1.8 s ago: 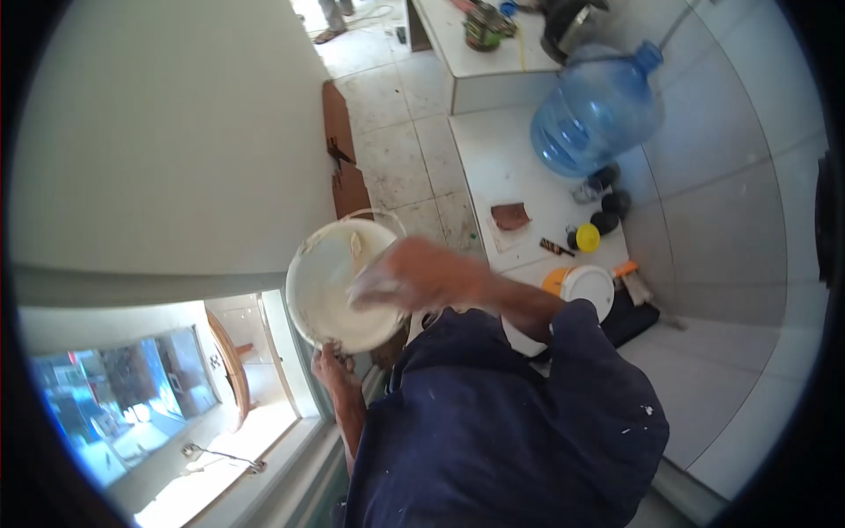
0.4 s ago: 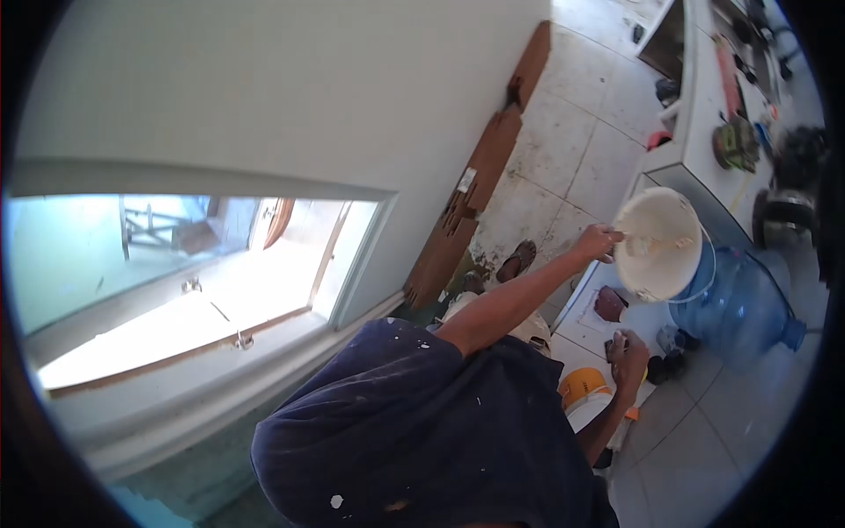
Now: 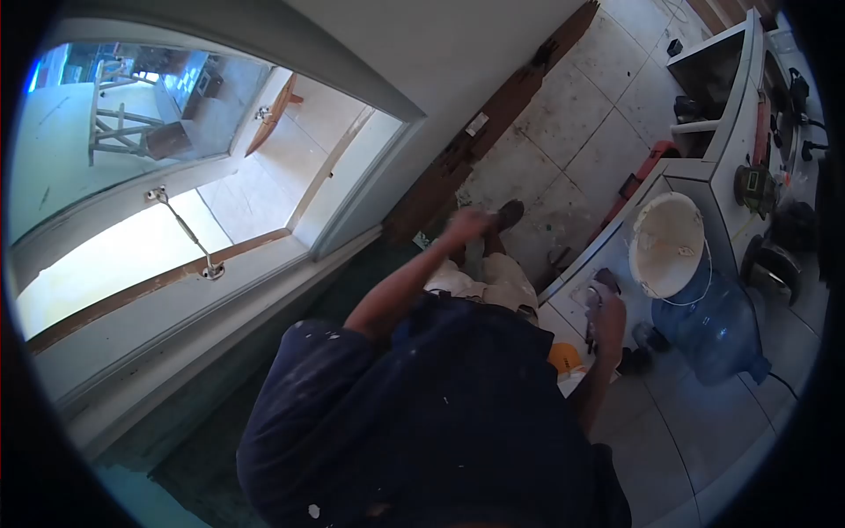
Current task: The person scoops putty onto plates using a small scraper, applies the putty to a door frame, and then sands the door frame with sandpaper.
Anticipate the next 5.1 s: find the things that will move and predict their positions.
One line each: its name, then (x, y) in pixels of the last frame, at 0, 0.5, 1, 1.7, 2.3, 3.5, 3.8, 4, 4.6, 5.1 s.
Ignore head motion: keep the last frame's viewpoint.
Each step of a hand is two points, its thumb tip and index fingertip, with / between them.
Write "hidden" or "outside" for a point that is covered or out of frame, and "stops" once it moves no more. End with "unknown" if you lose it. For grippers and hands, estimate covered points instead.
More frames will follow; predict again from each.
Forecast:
small putty scraper: (475, 125) (475, 125) (475, 125) (476, 122) (597, 322) (610, 427) (572, 415) (565, 408) (575, 400) (565, 385)
round white tub lid: (574, 384) (574, 384) (574, 384) (574, 384) (574, 384) (598, 342) (629, 334) stops
left hand: (489, 223)/(490, 217) (379, 277)/(382, 287) (367, 303)/(364, 307) (321, 279)/(320, 288) (469, 234)/(470, 216) (584, 336)/(583, 329) (582, 318)/(573, 319) (574, 308)/(568, 308) (514, 228)/(509, 232) (507, 231)/(502, 234)
right hand: (596, 289)/(592, 292) (544, 258)/(551, 266) (491, 153)/(495, 157) (471, 132)/(476, 136) (584, 327)/(584, 329) (604, 430)/(601, 423) (568, 417)/(566, 412) (562, 410)/(565, 406) (575, 397)/(569, 395) (574, 381)/(571, 382)

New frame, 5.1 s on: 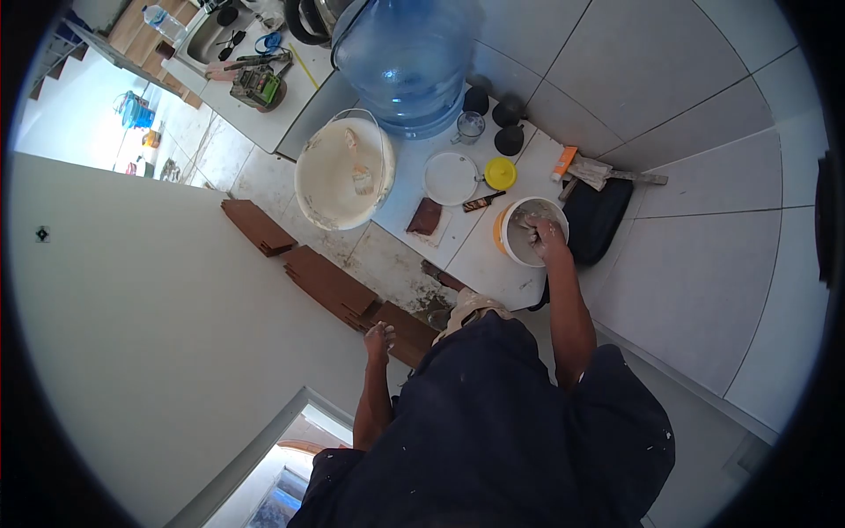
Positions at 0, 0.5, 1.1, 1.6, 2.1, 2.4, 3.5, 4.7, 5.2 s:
small putty scraper: (532, 230) (544, 221) (544, 225) (536, 224) (542, 229) (525, 203) (317, 395) (300, 506) (313, 511)
reddish-brown sandpaper piece: (425, 216) (425, 216) (422, 219) (435, 209) (399, 228) (399, 228) hidden hidden hidden
square white putty plate: (430, 231) (430, 231) (430, 231) (430, 231) (394, 247) (345, 309) (337, 449) (328, 525) outside
left hand: (381, 322)/(386, 324) (376, 327)/(382, 329) (423, 238)/(398, 228) (437, 229)/(415, 222) (384, 242)/(378, 245) (327, 305)/(333, 292) (332, 443)/(328, 435) (336, 514)/(332, 512) (340, 515)/(338, 513)
right hand: (527, 218)/(531, 218) (547, 223)/(548, 221) (540, 231)/(548, 228) (523, 228)/(528, 222) (541, 228)/(539, 222) (529, 211)/(525, 202) (321, 382)/(316, 396) (287, 507)/(286, 501) (303, 512)/(297, 504)

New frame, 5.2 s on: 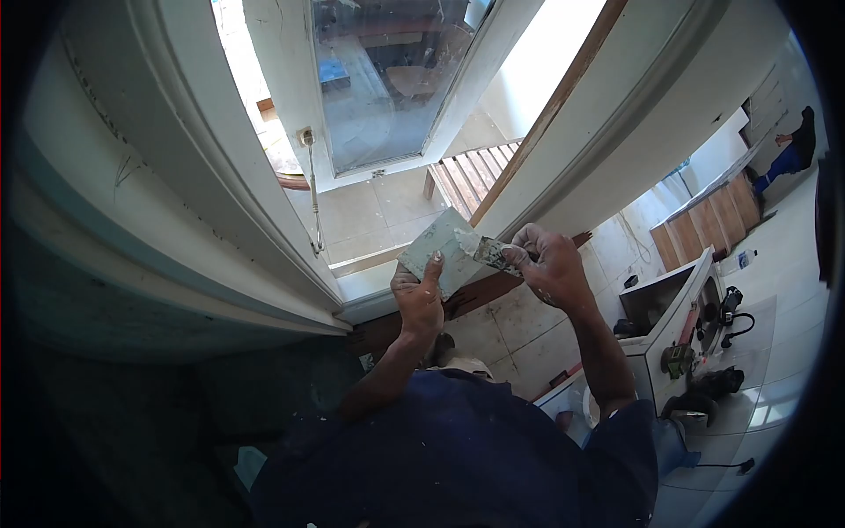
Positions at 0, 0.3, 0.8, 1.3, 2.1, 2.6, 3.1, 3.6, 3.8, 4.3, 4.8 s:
square white putty plate: (445, 252) (459, 245) (465, 242) (479, 268) (476, 282) (475, 282) (466, 289) (456, 297) (424, 298) (399, 323) (398, 341)
left hand: (435, 256)/(431, 247) (447, 252)/(444, 244) (453, 246)/(447, 236) (468, 267)/(463, 257) (467, 279)/(463, 270) (466, 279)/(464, 270) unknown

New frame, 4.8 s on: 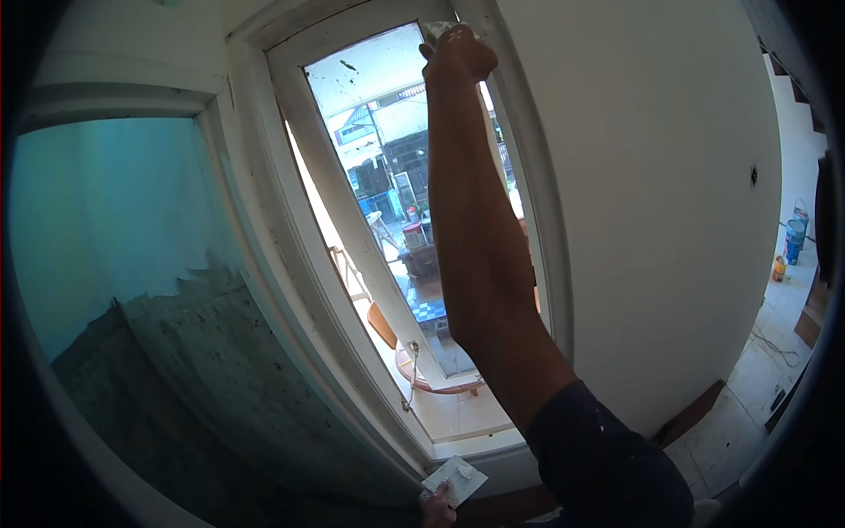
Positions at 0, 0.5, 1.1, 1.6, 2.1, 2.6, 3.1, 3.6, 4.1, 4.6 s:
small putty scraper: (438, 32) (432, 27) outside outside (497, 22) (493, 42) (498, 29) (480, 18) (497, 16) (487, 44)
square white putty plate: (454, 482) (446, 487) (454, 485) (462, 475) (464, 466) (470, 466) (472, 466) (472, 474) (468, 465) (478, 467)
left hand: (439, 489)/(438, 485) (436, 497)/(437, 492) (449, 486)/(452, 483) (453, 476)/(455, 474) (454, 474)/(460, 470) (455, 474)/(461, 471) (454, 482)/(461, 481) (461, 484)/(468, 484) (461, 482)/(469, 480) (462, 479)/(465, 476)
right hand: (442, 22)/(455, 43) (454, 26)/(445, 39) outside (488, 13)/outside (501, 24)/(495, 17) (505, 42)/(485, 27) (507, 28)/(500, 23) outside/(481, 7) (510, 1)/(491, 8) (499, 47)/(500, 42)

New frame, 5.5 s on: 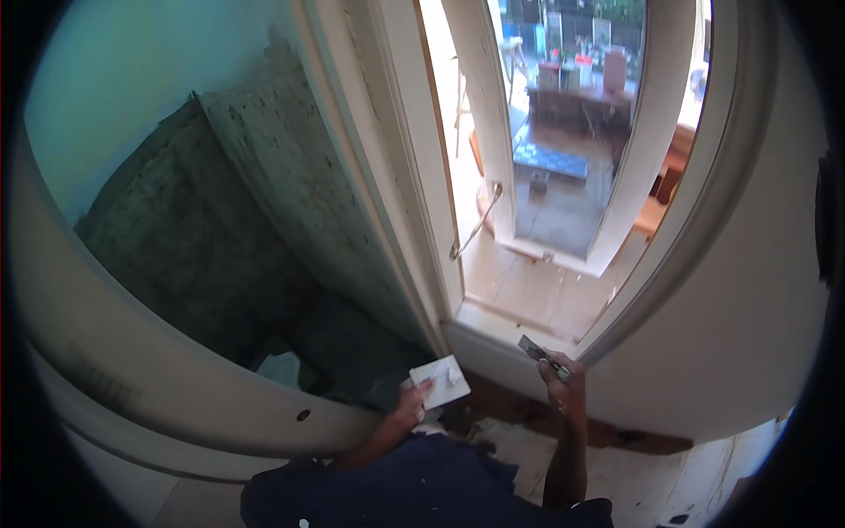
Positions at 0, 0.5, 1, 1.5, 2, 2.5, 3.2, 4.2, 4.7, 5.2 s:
small putty scraper: (539, 354) (514, 368) (466, 225) (433, 199) (456, 186) (445, 187) (511, 358) (470, 348) (459, 348) (505, 65)
square white putty plate: (440, 381) (435, 383) (407, 368) (393, 366) (399, 379) (410, 367) (424, 370) (435, 331) (422, 332) (398, 337)
left hand: (433, 379)/(433, 374) (428, 380)/(428, 374) (400, 365)/(398, 361) (387, 364)/(385, 361) (394, 378)/(390, 374) (403, 365)/(399, 360) (418, 367)/(414, 361) (429, 330)/(432, 327) (413, 329)/(417, 329) (390, 337)/(389, 333)
right hand: (543, 366)/(542, 352) (516, 374)/(515, 362) (463, 235)/(466, 216) (438, 220)/(434, 192) (459, 213)/(450, 184) (457, 216)/(447, 190) (511, 367)/(509, 350) (475, 354)/(478, 356) (461, 345)/(474, 349) (508, 71)/(526, 75)

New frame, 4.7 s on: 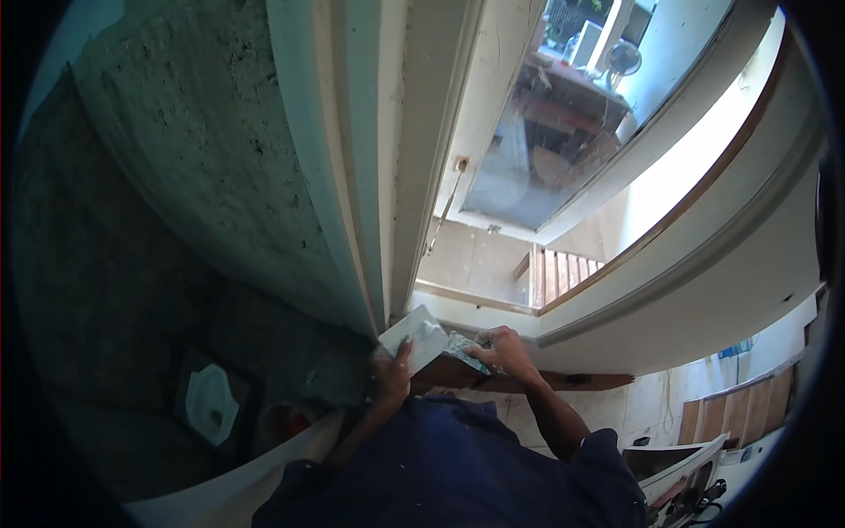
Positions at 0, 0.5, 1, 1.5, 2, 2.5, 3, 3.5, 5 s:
small putty scraper: (465, 350) (568, 55) (550, 12) (557, 18) (555, 17) (560, 13) (558, 22) (553, 7) (528, 60)
square white putty plate: (415, 339) (372, 345) (362, 344) (367, 344) (369, 349) (371, 348) (371, 347) (369, 350) (363, 356)
left hand: (405, 340)/(405, 337) (364, 347)/(360, 341) (356, 345)/(350, 338) (360, 345)/(355, 340) (363, 350)/(357, 344) (363, 348)/(358, 342) (365, 347)/(359, 342) (365, 349)/(359, 343) (358, 356)/(353, 352)
right hand: (468, 347)/(478, 346) (576, 64)/(590, 74) (557, 15)/(576, 28) (559, 15)/(578, 33) (544, 18)/(558, 29) (566, 12)/(582, 29) (558, 21)/(579, 36) (549, 5)/(567, 23) (535, 59)/(545, 62)

